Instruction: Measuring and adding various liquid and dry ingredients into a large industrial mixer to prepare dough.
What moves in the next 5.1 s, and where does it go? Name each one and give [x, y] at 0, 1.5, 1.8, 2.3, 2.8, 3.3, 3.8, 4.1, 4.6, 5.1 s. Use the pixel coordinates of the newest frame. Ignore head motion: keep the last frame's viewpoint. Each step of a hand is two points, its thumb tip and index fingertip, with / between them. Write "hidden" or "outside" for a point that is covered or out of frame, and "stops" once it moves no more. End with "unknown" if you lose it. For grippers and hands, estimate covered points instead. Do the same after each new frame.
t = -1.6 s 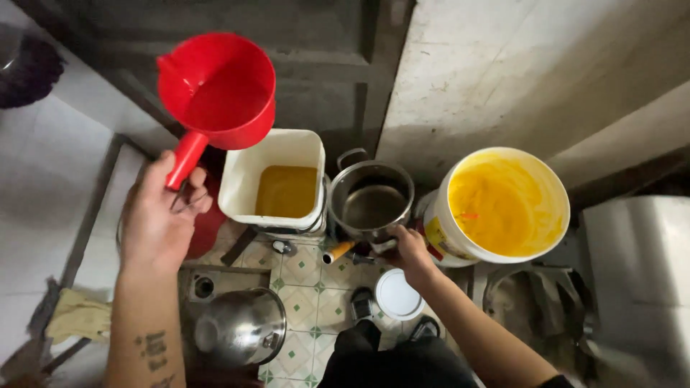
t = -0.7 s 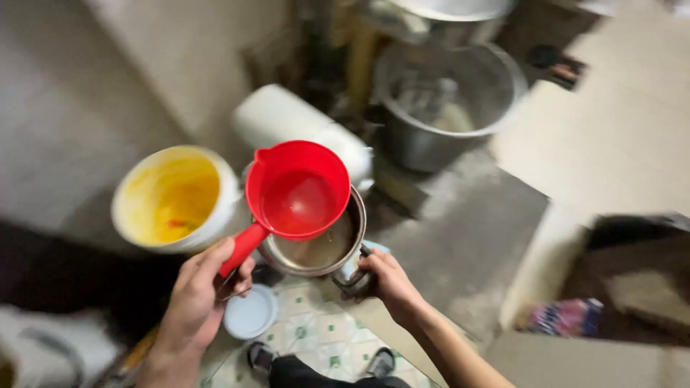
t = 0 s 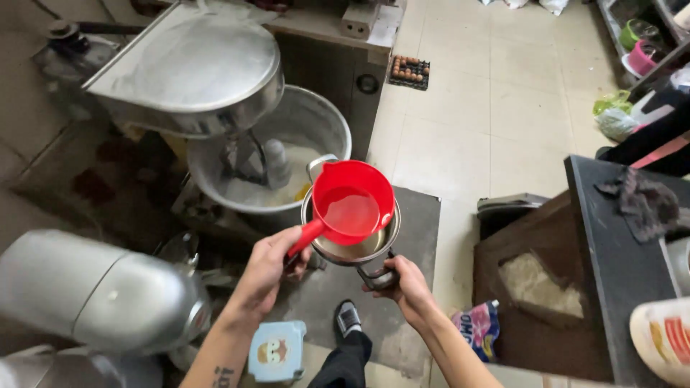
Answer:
red plastic dipper with red handle: [350, 203] [276, 165] [265, 164] [256, 160] [258, 160] [263, 160] [287, 141] [300, 138] outside outside
small steel two-handled pot: [351, 232] [344, 109] [344, 109] [338, 108] [337, 110] [338, 110] [344, 118] [339, 166] [223, 387] outside
left hand: [301, 229]/[306, 255] [279, 170]/[274, 182] [268, 169]/[261, 183] [262, 164]/[252, 177] [266, 166]/[256, 178] [267, 171]/[260, 180] [279, 178]/[291, 184] [293, 187]/[301, 178] outside outside
right hand: [388, 264]/[385, 266] [379, 117]/[380, 122] [378, 117]/[380, 122] [371, 115]/[374, 119] [371, 117]/[372, 124] [372, 117]/[373, 125] [382, 127]/[381, 129] [379, 163]/[380, 164] [273, 337]/[279, 348] outside

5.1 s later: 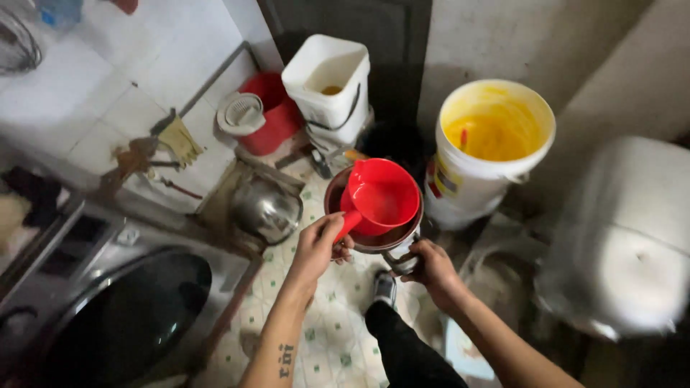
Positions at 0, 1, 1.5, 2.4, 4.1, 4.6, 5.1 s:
red plastic dipper with red handle: [378, 198] [318, 54] [331, 101] hidden hidden hidden hidden
small steel two-handled pot: [373, 216] [393, 107] [408, 183] outside [680, 261] [642, 277] outside
left hand: [340, 217]/[347, 215] [305, 64]/[306, 63] [324, 95]/[321, 108] outside [668, 284]/[651, 283] [624, 292]/[608, 287] [673, 232]/[664, 230]
right hand: [408, 247]/[407, 251] [388, 125]/[392, 132] [387, 200]/[387, 201] outside unknown

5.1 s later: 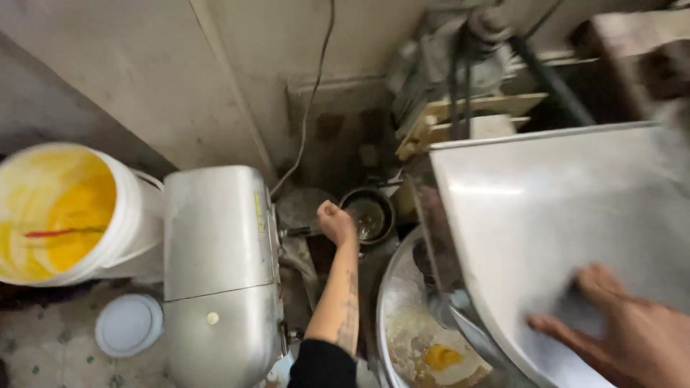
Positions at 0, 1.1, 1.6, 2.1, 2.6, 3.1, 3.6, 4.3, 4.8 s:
left hand: [331, 206]/[329, 204] outside outside outside unknown
right hand: [535, 324]/[583, 304] outside outside outside outside outside outside outside outside

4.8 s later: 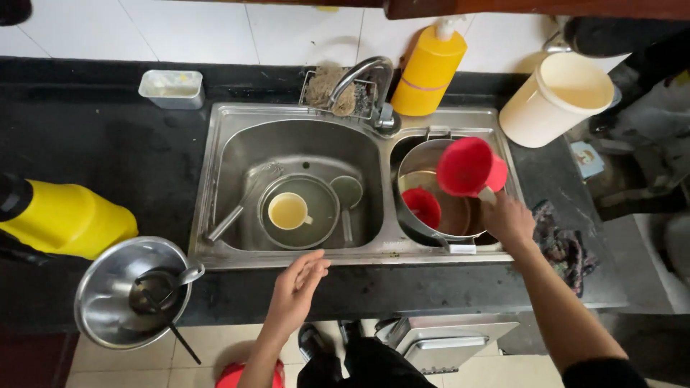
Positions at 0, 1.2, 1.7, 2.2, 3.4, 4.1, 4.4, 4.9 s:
red dipper with cream handle: [471, 168] [323, 165] [329, 152] [315, 156] [318, 156] [295, 183] [276, 184] [279, 166]
left hand: [320, 267]/[326, 254] [322, 221]/[313, 204] [334, 199]/[324, 190] [325, 190]/[321, 191] [324, 191]/[329, 203] [306, 212]/[301, 215] [291, 234]/[278, 219] [285, 227]/[274, 204]
right hand: [490, 203]/[493, 209] [384, 121]/[386, 122] [390, 122]/[387, 117] [391, 124]/[393, 119] [395, 125]/[396, 123] [386, 124]/[386, 130] [385, 120]/[385, 124] [385, 124]/[382, 121]

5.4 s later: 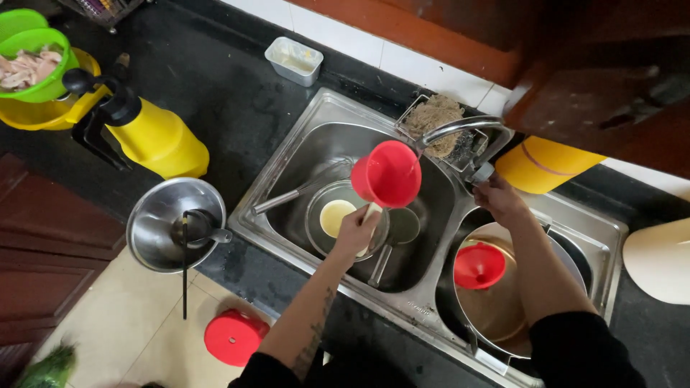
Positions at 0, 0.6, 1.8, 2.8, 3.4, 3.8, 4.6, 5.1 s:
red dipper with cream handle: [387, 176] [387, 179] [365, 196] stops
left hand: [379, 211]/[378, 205] [379, 212]/[380, 218] [348, 228]/[354, 233] [351, 230]/[354, 231] [353, 231]/[356, 232] stops
right hand: [481, 181]/[480, 171] [480, 183]/[482, 172] [479, 190]/[492, 182] stops

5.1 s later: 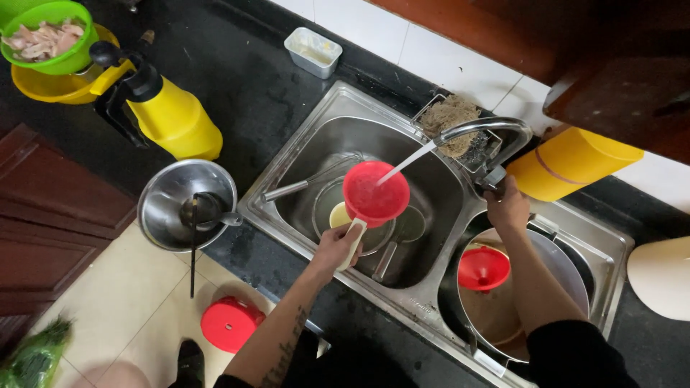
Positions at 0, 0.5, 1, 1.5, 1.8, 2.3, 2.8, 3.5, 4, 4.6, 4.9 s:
red dipper with cream handle: [375, 193] [375, 192] [376, 191] [377, 188] [384, 188] [386, 186] [390, 200] [447, 386] outside outside outside
left hand: [360, 224]/[363, 228] [361, 223]/[361, 227] [361, 222]/[362, 225] [362, 220]/[365, 222] [367, 220]/[371, 226] [368, 219]/[375, 225] [368, 239]/[373, 241] outside outside outside outside
right hand: [484, 194]/[496, 187] [484, 194]/[496, 186] [484, 193]/[496, 185] [482, 190]/[494, 185] [487, 184]/[491, 183] [485, 182]/[484, 181] [483, 215]/[476, 221] outside outside outside outside

